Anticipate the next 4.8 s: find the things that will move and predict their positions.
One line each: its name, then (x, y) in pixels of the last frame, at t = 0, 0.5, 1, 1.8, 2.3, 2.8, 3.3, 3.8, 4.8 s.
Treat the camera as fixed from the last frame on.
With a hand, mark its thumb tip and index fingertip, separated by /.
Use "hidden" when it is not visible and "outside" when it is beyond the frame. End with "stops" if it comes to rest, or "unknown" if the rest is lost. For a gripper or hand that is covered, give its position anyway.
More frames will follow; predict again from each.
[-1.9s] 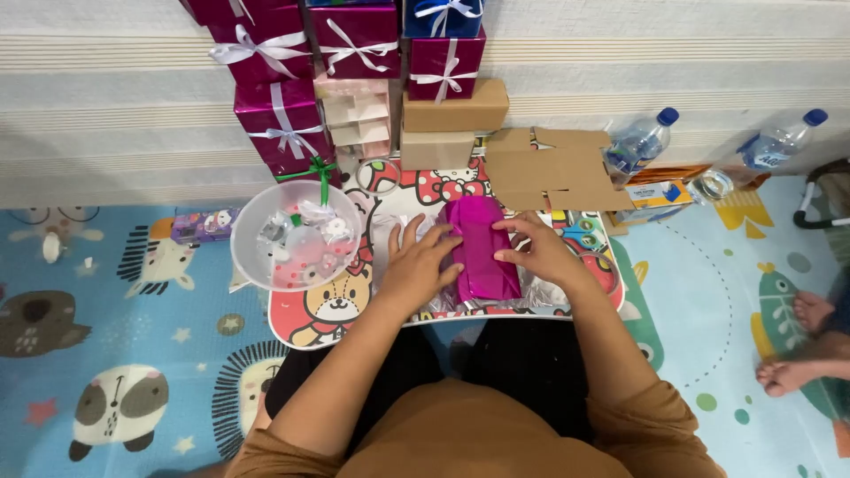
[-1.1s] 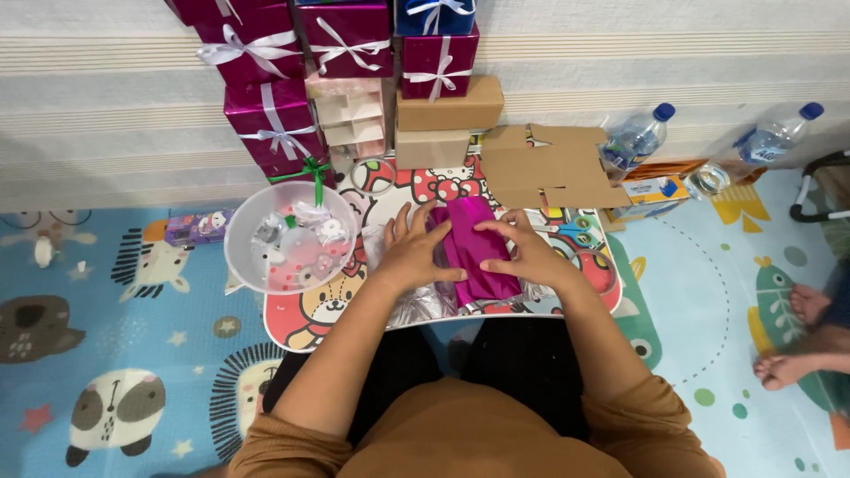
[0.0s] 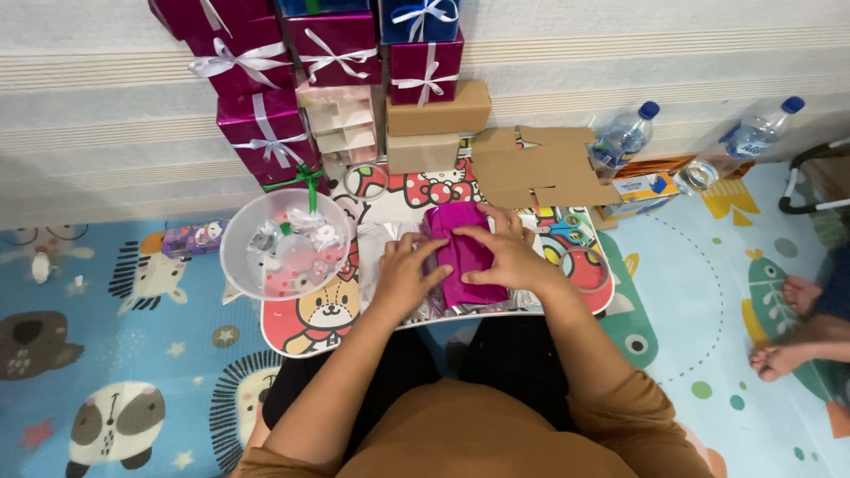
roll of clear tape: (583, 271) (583, 271) (583, 271) (583, 271) (583, 271) (580, 260) (528, 224) (484, 222) (488, 229)
left hand: (449, 271)/(446, 244) (451, 272)/(447, 231) (455, 278)/(451, 241) (456, 275)/(450, 236) (460, 218)/(479, 239) (463, 230)/(470, 234) (489, 248)/(472, 213) (497, 255)/(471, 207) (502, 264)/(476, 215)
right hand: (463, 283)/(457, 232) (462, 285)/(458, 232) (458, 284)/(457, 234) (460, 275)/(458, 234) (465, 275)/(468, 235) (546, 259)/(559, 252) (529, 242)/(529, 232) (495, 248)/(489, 232) (503, 247)/(496, 242)

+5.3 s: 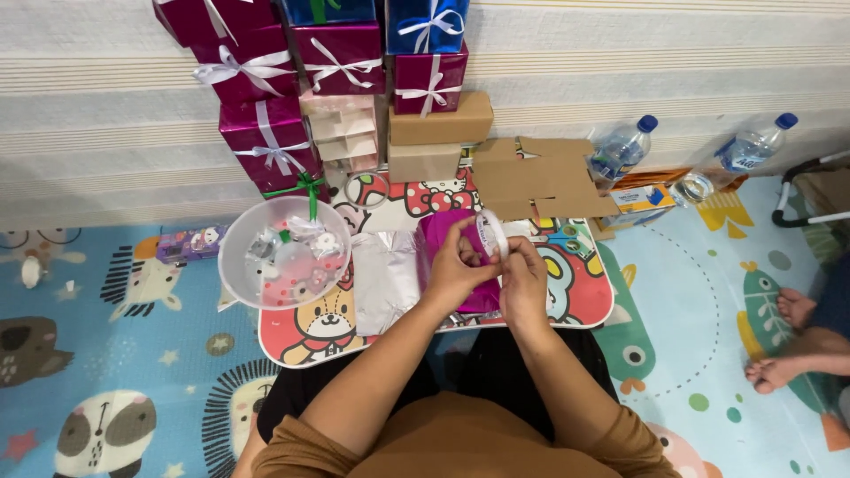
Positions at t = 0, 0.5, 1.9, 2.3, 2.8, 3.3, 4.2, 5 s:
roll of clear tape: (489, 236) (486, 236) (478, 236) (484, 236) (491, 261) (494, 265) (494, 257) (491, 251)
right hand: (505, 260)/(497, 249) (502, 255)/(490, 244) (500, 249)/(494, 242) (511, 238)/(501, 239) (501, 228)/(497, 228) (498, 223)/(497, 221) (566, 256)/(556, 239) (598, 261)/(570, 234)

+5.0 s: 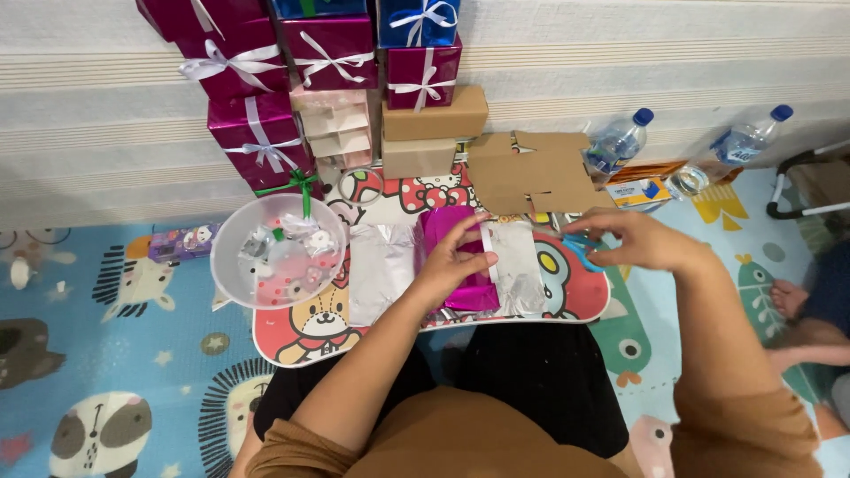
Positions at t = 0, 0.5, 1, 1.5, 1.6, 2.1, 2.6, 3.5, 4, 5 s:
roll of clear tape: (487, 250) (485, 251) (486, 252) (484, 252) (485, 251) (497, 255) (526, 249) stops
blue-handled scissors: (568, 242) (559, 218) (557, 225) (557, 234) (557, 236) (557, 249) stops
left hand: (496, 259)/(484, 214) (495, 262)/(483, 214) (495, 263)/(476, 209) (492, 261)/(472, 210) (493, 261)/(470, 209) (494, 263)/(466, 205) (452, 228)/(465, 217) (432, 219)/(456, 204) (441, 275)/(437, 240) (448, 284)/(444, 243)
right hand: (594, 259)/(567, 232) (588, 225)/(562, 214) (570, 242)/(556, 232) (476, 212)/(472, 201) (471, 209)/(470, 201) (494, 282)/(508, 233) (483, 274)/(500, 221) (463, 280)/(488, 207) (460, 279)/(479, 203) (462, 266)/(449, 234)

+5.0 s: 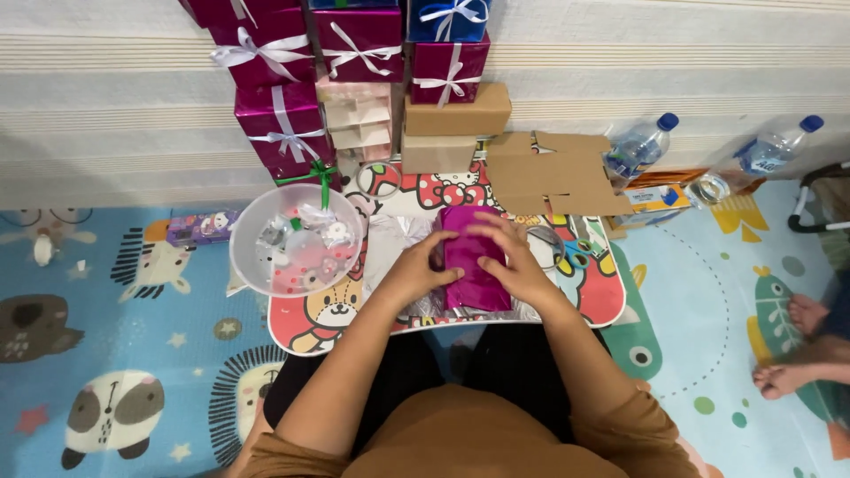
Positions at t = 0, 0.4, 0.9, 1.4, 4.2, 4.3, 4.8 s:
left hand: (461, 279)/(458, 237) (457, 281)/(456, 239) (455, 280)/(453, 238) (456, 281)/(454, 237) (453, 276)/(447, 231) (454, 276)/(436, 219) (460, 271)/(440, 229)
right hand: (475, 261)/(464, 228) (481, 262)/(460, 255) (478, 263)/(453, 254) (479, 262)/(464, 231) (785, 413)/(790, 384) (746, 386)/(754, 357) (486, 259)/(498, 230)

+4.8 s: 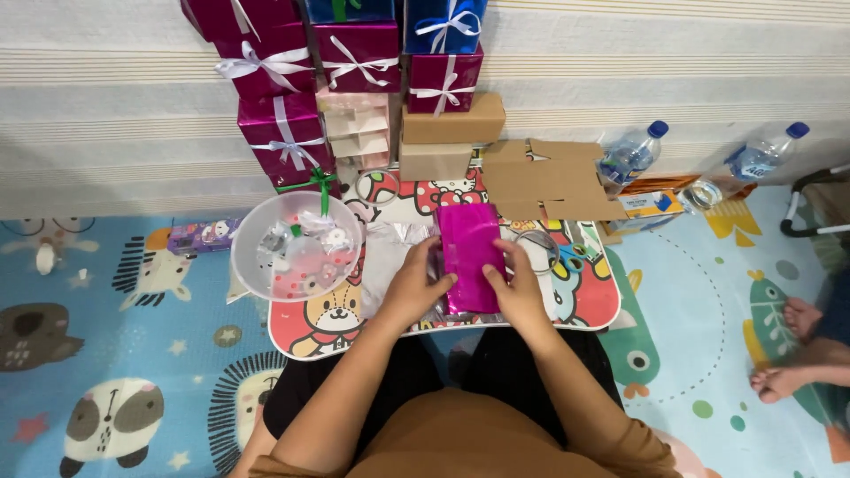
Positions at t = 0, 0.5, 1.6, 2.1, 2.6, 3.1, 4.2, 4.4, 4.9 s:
cardboard box in magenta foil wrapping: (471, 258) (474, 256) (462, 274) (461, 254) (463, 254) (461, 259) (480, 247) (484, 239) (467, 246)
left hand: (457, 278)/(438, 237) (448, 274)/(433, 261) (435, 292)/(443, 273) (445, 262)/(440, 258) (446, 257)/(431, 218) (444, 253)/(444, 243) (451, 264)/(440, 260) (451, 273)/(456, 272) (435, 277)/(434, 268)
right hand: (484, 266)/(495, 237) (495, 271)/(510, 253) (488, 287)/(489, 270) (481, 260)/(482, 255) (475, 250)/(479, 219) (481, 250)/(481, 245) (462, 288)/(487, 260) (471, 275)/(495, 255) (461, 284)/(487, 264)

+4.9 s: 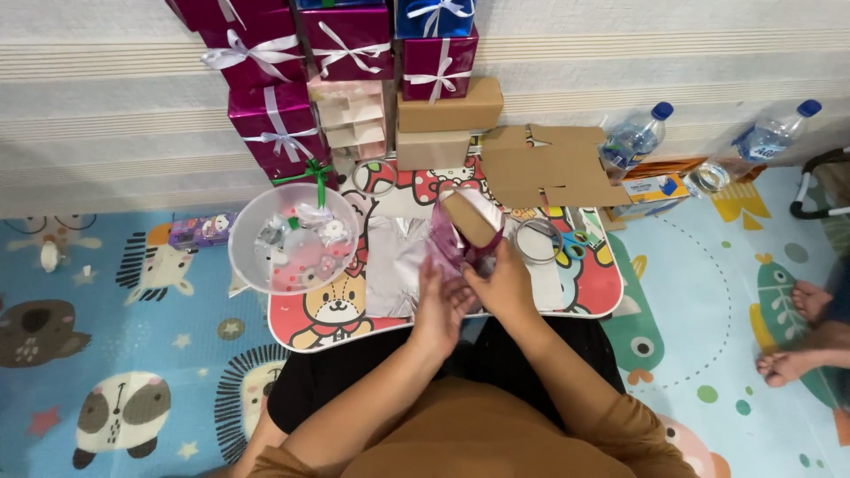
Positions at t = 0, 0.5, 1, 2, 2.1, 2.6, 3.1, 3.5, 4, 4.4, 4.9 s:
left hand: (435, 263)/(434, 254) (409, 226)/(411, 195) (435, 262)/(428, 194) (450, 221)/(445, 196) (447, 220)/(448, 210) (435, 255)/(419, 236) (447, 255)/(438, 237) (452, 250)/(449, 243) (450, 236)/(452, 229) (453, 259)/(443, 234) (458, 245)/(450, 241)
right hand: (462, 270)/(488, 249) (455, 278)/(507, 223) (474, 267)/(503, 202) (469, 255)/(484, 213) (470, 254)/(484, 212) (488, 260)/(525, 221) (482, 250)/(489, 235) (484, 247)/(486, 241) (487, 233)/(485, 221) (489, 243)/(496, 224) (489, 234)/(487, 234)

